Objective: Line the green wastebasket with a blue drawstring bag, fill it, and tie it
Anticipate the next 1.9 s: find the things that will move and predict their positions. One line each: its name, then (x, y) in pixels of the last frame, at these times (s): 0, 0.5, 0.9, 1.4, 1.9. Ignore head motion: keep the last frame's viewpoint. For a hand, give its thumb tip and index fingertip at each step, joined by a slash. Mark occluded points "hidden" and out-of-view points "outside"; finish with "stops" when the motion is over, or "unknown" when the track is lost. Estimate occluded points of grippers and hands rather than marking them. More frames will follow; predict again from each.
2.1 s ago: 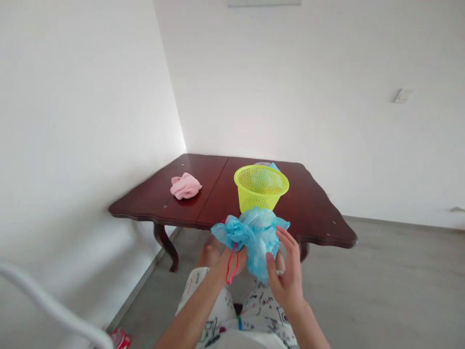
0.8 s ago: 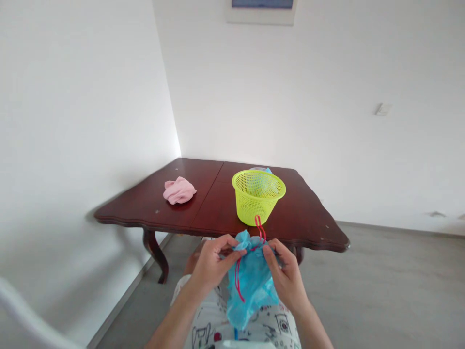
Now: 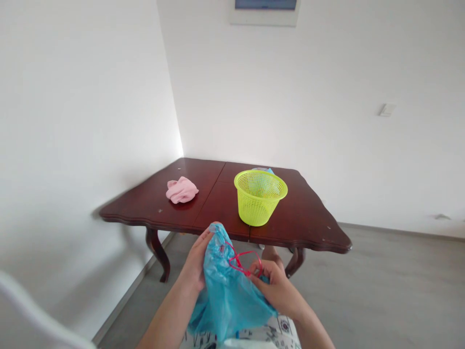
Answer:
blue drawstring bag: (229, 291) (250, 275) (240, 284) (226, 295) (242, 288)
right hand: (243, 277)/(247, 279) (339, 236)/(330, 245) (270, 240)/(277, 229) (262, 254)/(263, 247) (263, 265)/(250, 257)

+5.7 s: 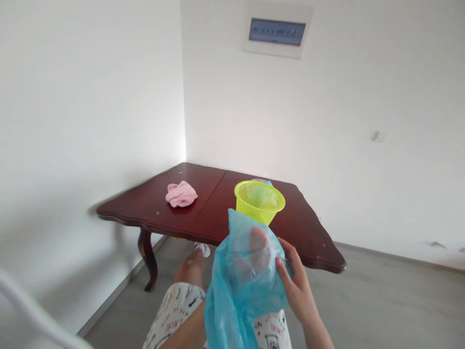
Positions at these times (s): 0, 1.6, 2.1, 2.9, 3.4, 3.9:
blue drawstring bag: (241, 281) (306, 269) (318, 253) (310, 242) (313, 245) (315, 240)
orange wrapper and white tissue bunch: hidden (210, 202) (206, 201) (209, 203) (219, 185) (234, 183)
right hand: (281, 253)/(278, 242) (290, 198)/(290, 204) (330, 217)/(334, 216) (292, 216)/(296, 215) (282, 231)/(291, 229) (285, 228)/(293, 225)

